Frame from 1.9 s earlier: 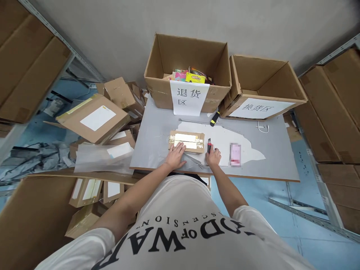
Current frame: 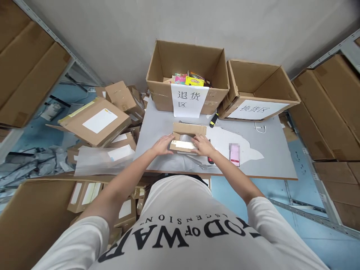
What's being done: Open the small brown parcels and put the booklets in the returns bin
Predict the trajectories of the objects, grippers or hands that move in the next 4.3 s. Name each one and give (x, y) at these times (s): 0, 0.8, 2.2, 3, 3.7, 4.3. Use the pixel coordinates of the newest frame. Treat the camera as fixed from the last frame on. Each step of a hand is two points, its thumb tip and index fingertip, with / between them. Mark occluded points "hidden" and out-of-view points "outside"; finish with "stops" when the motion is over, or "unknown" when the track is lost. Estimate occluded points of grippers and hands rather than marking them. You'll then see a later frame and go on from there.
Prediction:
left hand: (173, 154)/(176, 137) (173, 150)/(177, 140) (182, 152)/(177, 139) (184, 157)/(172, 135) stops
right hand: (191, 149)/(191, 140) (196, 160)/(189, 154) (203, 145)/(203, 137) (196, 146)/(197, 135) (192, 146)/(188, 143) (194, 150)/(181, 145)

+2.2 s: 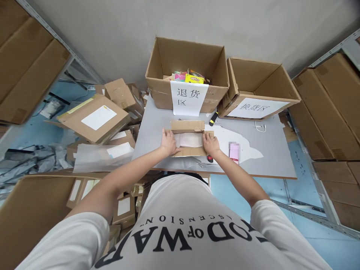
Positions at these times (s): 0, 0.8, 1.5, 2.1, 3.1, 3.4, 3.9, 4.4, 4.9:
yellow and pink booklet: hidden hidden hidden hidden hidden (185, 133) (136, 124) (102, 129) (133, 129)
small white foam wrap: (189, 140) (189, 140) (183, 140) (180, 140) (184, 131) (197, 122) (170, 131) (120, 136) (115, 145)
left hand: (181, 149)/(176, 136) (183, 154)/(171, 132) (183, 155)/(172, 133) (183, 154)/(171, 132) (183, 146)/(170, 130) (184, 137)/(182, 129) (127, 126)/(127, 128) (107, 133)/(108, 133) (134, 133)/(136, 131)
right hand: (202, 142)/(202, 135) (195, 143)/(196, 132) (191, 144)/(188, 141) (193, 148)/(180, 143) (190, 140)/(184, 139) (193, 129)/(190, 126) (176, 127)/(175, 127) (135, 127)/(137, 125) (141, 130)/(136, 113)

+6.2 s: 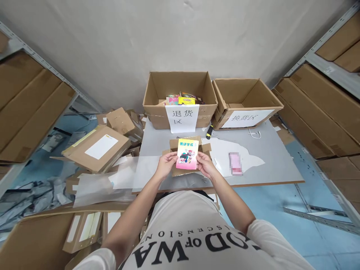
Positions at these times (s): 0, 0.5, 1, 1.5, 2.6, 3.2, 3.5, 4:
yellow and pink booklet: (187, 154) (193, 153) (187, 156) (192, 155) (186, 155) (187, 126) (187, 101) hidden
left hand: (179, 157)/(179, 153) (186, 161)/(183, 151) (185, 162)/(186, 159) (185, 160)/(182, 155) (186, 160)/(187, 159) (173, 159)/(173, 157) (169, 162)/(169, 161) (159, 169)/(157, 166)
right hand: (196, 157)/(193, 154) (201, 156)/(197, 154) (194, 162)/(196, 152) (202, 162)/(199, 158) (196, 165)/(193, 164) (196, 130)/(194, 131) (195, 103)/(193, 103) (206, 119)/(206, 115)

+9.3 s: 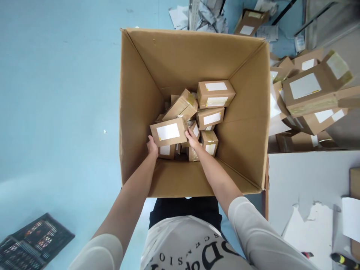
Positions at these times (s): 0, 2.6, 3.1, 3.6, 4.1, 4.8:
small brown cardboard parcel: (169, 132) (323, 247) (321, 246) (311, 238) (331, 250) (336, 257)
left hand: (149, 135)/(156, 136) (325, 239)/(319, 218) (317, 235)/(316, 216) unknown
right hand: (185, 132)/(188, 127) outside/(310, 259) outside/(312, 258) (295, 258)/(304, 257) outside/(317, 265) outside

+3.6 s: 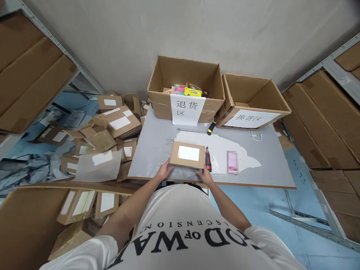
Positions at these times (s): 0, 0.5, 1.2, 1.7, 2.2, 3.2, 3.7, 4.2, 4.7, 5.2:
right hand: (197, 171)/(200, 160) (201, 164)/(200, 158) (204, 153)/(204, 156) (208, 160)/(207, 154) (203, 161)/(201, 159) (201, 156)/(201, 154) (200, 169)/(201, 160) (204, 155)/(202, 156) stops

